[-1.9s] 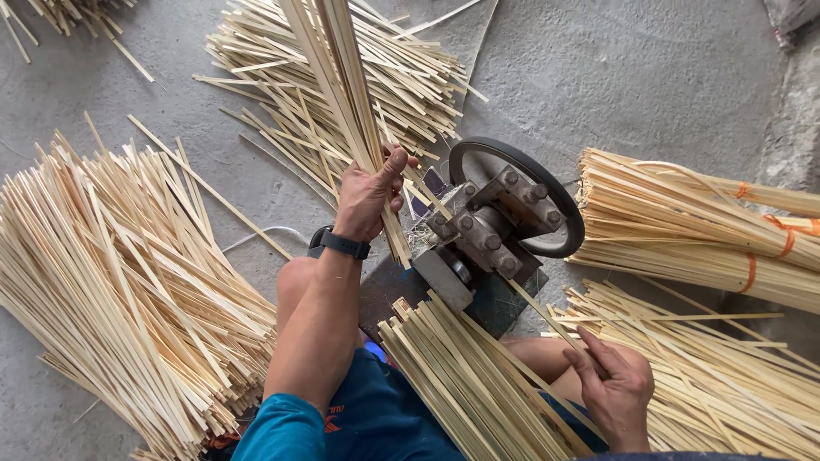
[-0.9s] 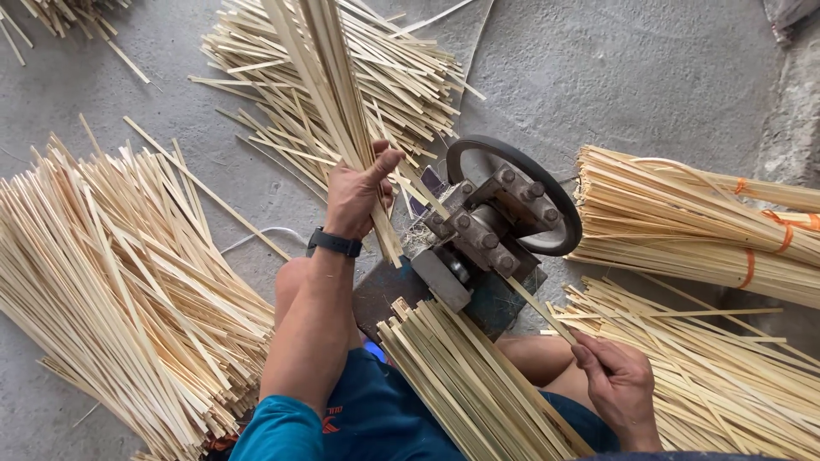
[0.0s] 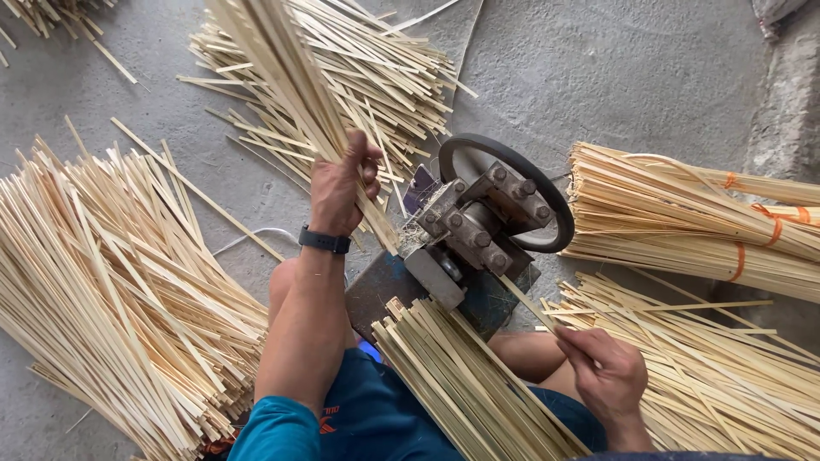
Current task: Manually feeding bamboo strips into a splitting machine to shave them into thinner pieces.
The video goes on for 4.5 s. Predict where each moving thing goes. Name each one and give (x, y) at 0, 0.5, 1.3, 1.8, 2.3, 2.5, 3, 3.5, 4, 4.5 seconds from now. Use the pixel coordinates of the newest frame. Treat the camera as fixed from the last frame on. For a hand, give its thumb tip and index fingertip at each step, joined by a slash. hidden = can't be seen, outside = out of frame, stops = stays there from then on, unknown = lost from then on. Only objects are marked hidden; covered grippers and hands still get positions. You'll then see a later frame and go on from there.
bunch of thin pale bamboo strips: (313, 109) (346, 118) (329, 112) (330, 112) (327, 111) (334, 110) (329, 107) (288, 102) (321, 107) (316, 105)
flat bamboo strip: (577, 348) (347, 133) hidden hidden hidden hidden hidden hidden hidden hidden
flat bamboo strip: hidden hidden (513, 290) (338, 130) hidden hidden hidden hidden hidden hidden
flat bamboo strip: hidden hidden hidden (549, 379) (582, 357) (515, 290) (340, 130) hidden hidden hidden
brownish bamboo strip: hidden hidden hidden hidden hidden hidden (541, 377) (586, 363) (510, 288) (319, 105)
left hand: (356, 136)/(360, 140) (384, 148)/(389, 149) (378, 151)/(376, 148) (365, 140)/(374, 147) (364, 144)/(369, 147) (381, 155)/(379, 146) (365, 141)/(372, 143) (335, 133)/(345, 135) (370, 147)/(366, 139) (353, 137)/(360, 135)
right hand: (562, 342)/(559, 327) (529, 389)/(530, 381) (563, 338)/(562, 329) (554, 391)/(554, 387) (570, 356)/(564, 342) (559, 337)/(556, 323) (547, 394)/(544, 389) (584, 374)/(577, 363) (561, 346)/(560, 328) (563, 393)/(558, 377)

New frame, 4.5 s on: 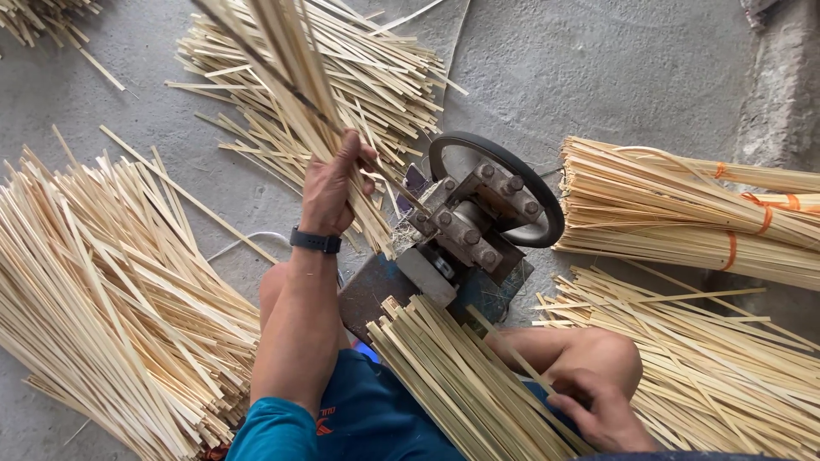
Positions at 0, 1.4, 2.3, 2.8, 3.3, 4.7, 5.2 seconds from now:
bunch of thin pale bamboo strips: (311, 109) (337, 115) (335, 112) (325, 108) (288, 108) (307, 104) (326, 112)
flat bamboo strip: (551, 391) (341, 128) hidden hidden hidden hidden hidden
flat bamboo strip: hidden hidden (513, 293) (331, 124) hidden hidden hidden
flat bamboo strip: hidden hidden hidden hidden hidden (570, 352) (323, 127)
left hand: (349, 140)/(356, 139) (372, 150)/(375, 149) (384, 160)/(376, 148) (364, 145)/(369, 144) (337, 140)/(340, 133) (356, 145)/(352, 138) (366, 148)/(367, 140)
right hand: (562, 394)/(557, 378) (526, 404)/(526, 394) (527, 325)/(529, 302) (527, 390)/(523, 389) (569, 386)/(567, 375) (552, 346)/(557, 329) (528, 401)/(526, 397)

